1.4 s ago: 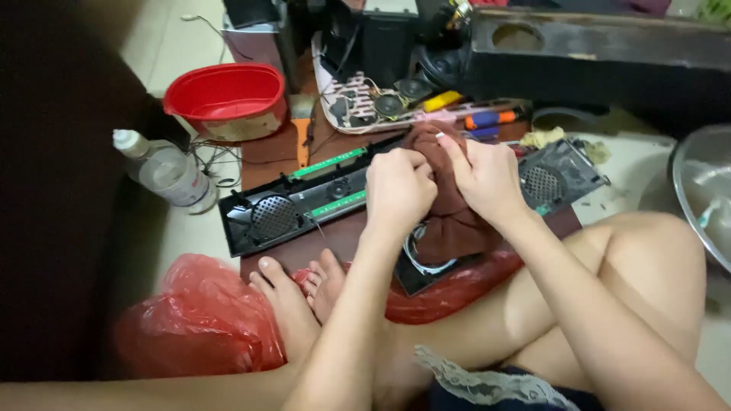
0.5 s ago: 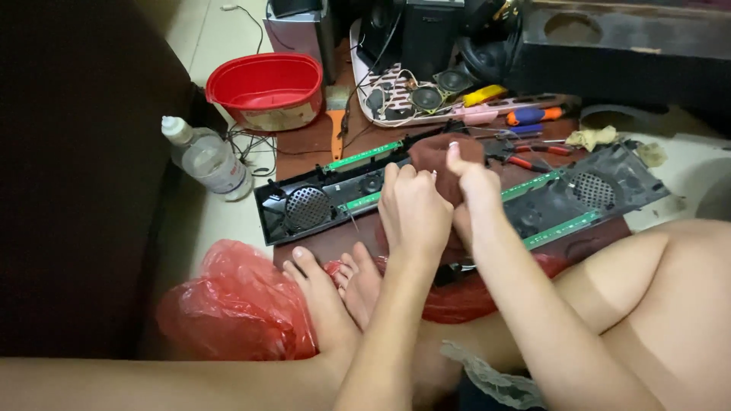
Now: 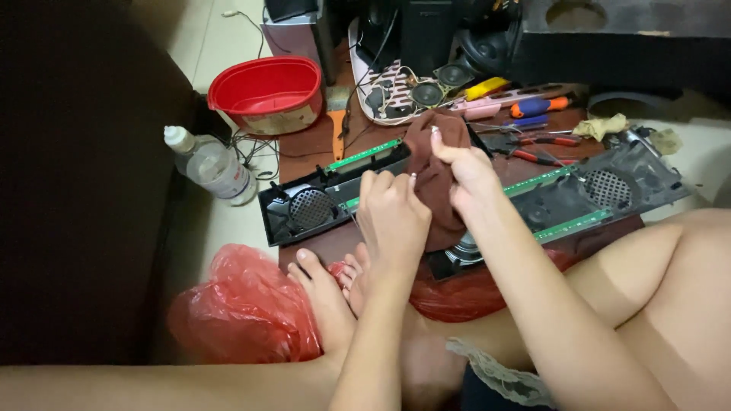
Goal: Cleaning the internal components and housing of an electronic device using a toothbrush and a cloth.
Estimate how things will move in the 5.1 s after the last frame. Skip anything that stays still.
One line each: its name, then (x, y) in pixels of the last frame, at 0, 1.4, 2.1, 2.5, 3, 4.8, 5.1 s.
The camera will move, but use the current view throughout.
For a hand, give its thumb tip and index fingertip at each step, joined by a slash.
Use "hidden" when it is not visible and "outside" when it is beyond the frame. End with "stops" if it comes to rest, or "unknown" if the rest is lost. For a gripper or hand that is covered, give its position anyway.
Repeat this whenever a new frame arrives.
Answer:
brown cloth: (437, 171) (460, 116) (480, 104) (480, 104) (480, 104) (711, 31) (478, 27)
black speaker housing with silver driver: (548, 208) (548, 208) (548, 208) (548, 204) (529, 209) stops
thin black cable with white connector: (363, 203) (404, 176) (416, 200) (416, 200) (416, 200) (416, 200) hidden
left hand: (411, 177)/(411, 197) (381, 185)/(380, 179) (546, 215)/(521, 158) (565, 259)/(521, 165) (429, 130)/(425, 177) (521, 252)/(498, 211) (558, 130)/(411, 73)
right hand: (430, 132)/(436, 138) (484, 55)/(489, 59) (599, 178)/(598, 176) (587, 182)/(589, 178) (586, 159)/(589, 164) outside outside

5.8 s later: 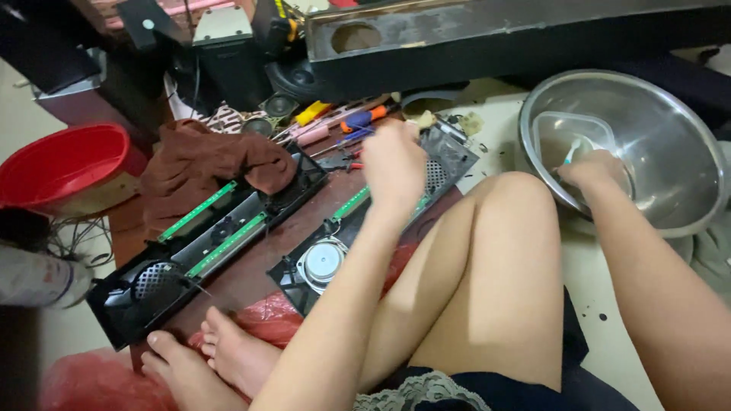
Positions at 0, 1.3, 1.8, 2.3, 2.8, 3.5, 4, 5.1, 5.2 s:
white and teal toothbrush: (570, 156) (604, 162) (616, 151) (413, 166) (412, 177) (418, 182) (423, 177) (387, 191) (382, 203)
black speaker housing with silver driver: (368, 219) (368, 219) (368, 219) (354, 216) (351, 220) (350, 224) (349, 222) (336, 231) (336, 231)
left hand: (408, 139)/(407, 145) (311, 165)/(317, 198) (396, 251)/(342, 200) (358, 265)/(328, 220) (359, 266)/(325, 222) (352, 272)/(323, 213) (352, 271)/(321, 215) (251, 205)/(229, 194) (278, 227)/(250, 214)
right hand: (556, 173)/(590, 173) (625, 178)/(632, 173) (636, 165)/(658, 175) (430, 176)/(411, 164) (428, 182)/(412, 173) (427, 180)/(419, 179) (434, 173)/(425, 174) (404, 216)/(384, 196) (392, 233)/(383, 218)

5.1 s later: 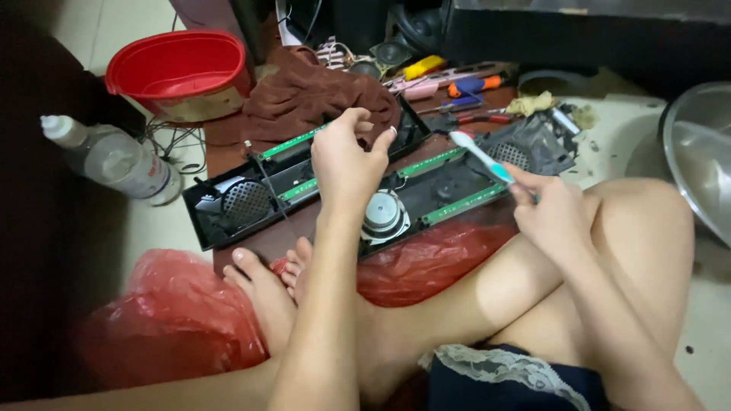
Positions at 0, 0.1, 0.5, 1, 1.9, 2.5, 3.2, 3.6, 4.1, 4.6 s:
white and teal toothbrush: (495, 168) (485, 179) (471, 184) (462, 193) (538, 198) (556, 192) (460, 186) (453, 182) (439, 171) (453, 164)
black speaker housing with silver driver: (448, 185) (448, 185) (448, 185) (448, 185) (448, 185) (448, 185) (437, 193) stops
left hand: (385, 136)/(366, 119) (397, 167)/(374, 146) (382, 174)/(371, 161) (359, 172)/(353, 162) (369, 182)/(361, 166) (368, 181)/(361, 165) (436, 244)/(400, 166) (430, 239)/(399, 162) (428, 238)/(391, 157) (427, 234)/(388, 155)
right hand: (525, 194)/(507, 169) (505, 209)/(497, 191) (494, 216)/(485, 197) (480, 221)/(467, 199) (555, 200)/(582, 205) (571, 195)/(614, 198) (484, 179)/(494, 181) (470, 172)/(479, 175) (456, 163)/(466, 164) (472, 156)/(483, 150)

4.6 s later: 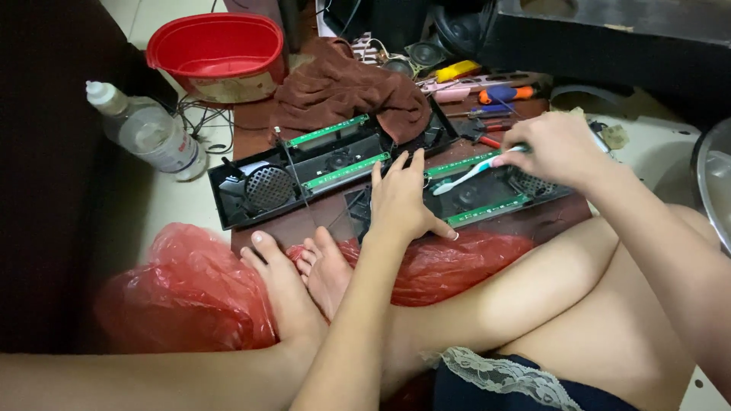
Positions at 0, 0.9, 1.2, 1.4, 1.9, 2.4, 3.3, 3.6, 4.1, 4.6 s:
white and teal toothbrush: (480, 168) (521, 156) (477, 165) (524, 157) (512, 172) (501, 183) (498, 204) (540, 187) (489, 213) (478, 189)
black speaker housing with silver driver: (460, 194) (466, 191) (467, 190) (467, 189) (469, 192) (465, 194) (468, 184) (472, 184) (469, 183) (465, 188)
left hand: (451, 236)/(416, 154) (446, 239)/(416, 154) (448, 239)/(416, 155) (449, 238)/(417, 156) (450, 245)/(414, 155) (447, 240)/(419, 154) (458, 240)/(435, 151) (462, 236)/(447, 161) (465, 247)/(438, 158) (461, 242)/(429, 156)
right hand: (501, 161)/(512, 156) (542, 153)/(560, 144) (496, 157)/(516, 151) (544, 155)/(565, 149) (534, 168)/(549, 169) (515, 181)/(540, 174) (520, 201)/(541, 219) (554, 180)/(580, 191) (512, 213)/(523, 226) (494, 185)/(512, 172)

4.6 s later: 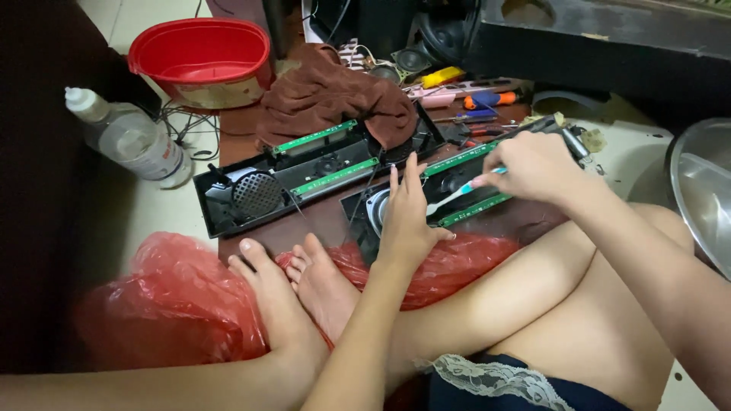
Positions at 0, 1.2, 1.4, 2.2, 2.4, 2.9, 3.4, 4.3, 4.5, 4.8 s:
white and teal toothbrush: (464, 190) outside outside outside outside outside outside (502, 182) (512, 189) (510, 189)
black speaker housing with silver driver: (451, 188) (475, 188) (475, 188) (475, 188) (475, 188) (475, 188) (475, 188) (458, 182) stops
left hand: (448, 241)/(416, 158) outside outside outside outside outside (665, 224)/(641, 199) (453, 222)/(430, 158) stops
right hand: (479, 185)/(496, 172) outside outside outside outside outside outside (527, 189)/(518, 180) (542, 194)/(533, 186) (539, 193)/(532, 185)

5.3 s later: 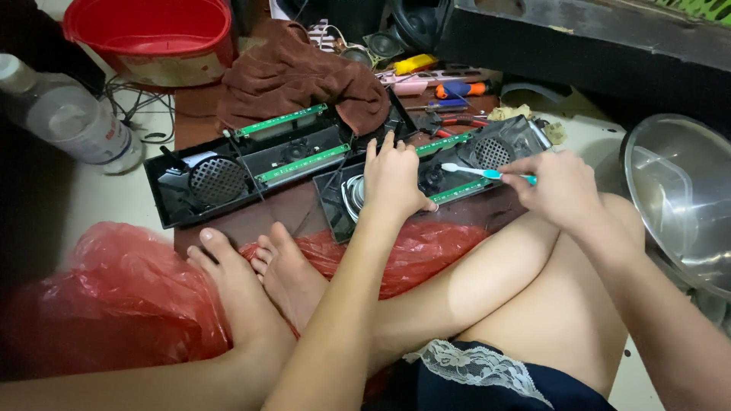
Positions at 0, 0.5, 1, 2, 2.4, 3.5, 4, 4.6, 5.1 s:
white and teal toothbrush: (489, 174) (463, 167) (450, 153) (517, 164) (504, 178) (496, 186) (506, 182) (516, 146) (500, 143)
left hand: (429, 210)/(408, 158) (427, 221)/(408, 156) (421, 216)/(402, 160) (422, 222)/(417, 158) (425, 223)/(419, 157) (425, 228)/(423, 159) (425, 226)/(423, 157) (431, 223)/(412, 161) (433, 218)/(408, 160)
right hand: (513, 179)/(508, 174) (491, 166)/(488, 163) (471, 147)/(480, 143) (535, 165)/(548, 159) (528, 175)/(534, 169) (518, 185)/(515, 182) (528, 180)/(531, 174) (542, 142)/(545, 137) (520, 153)/(535, 149)

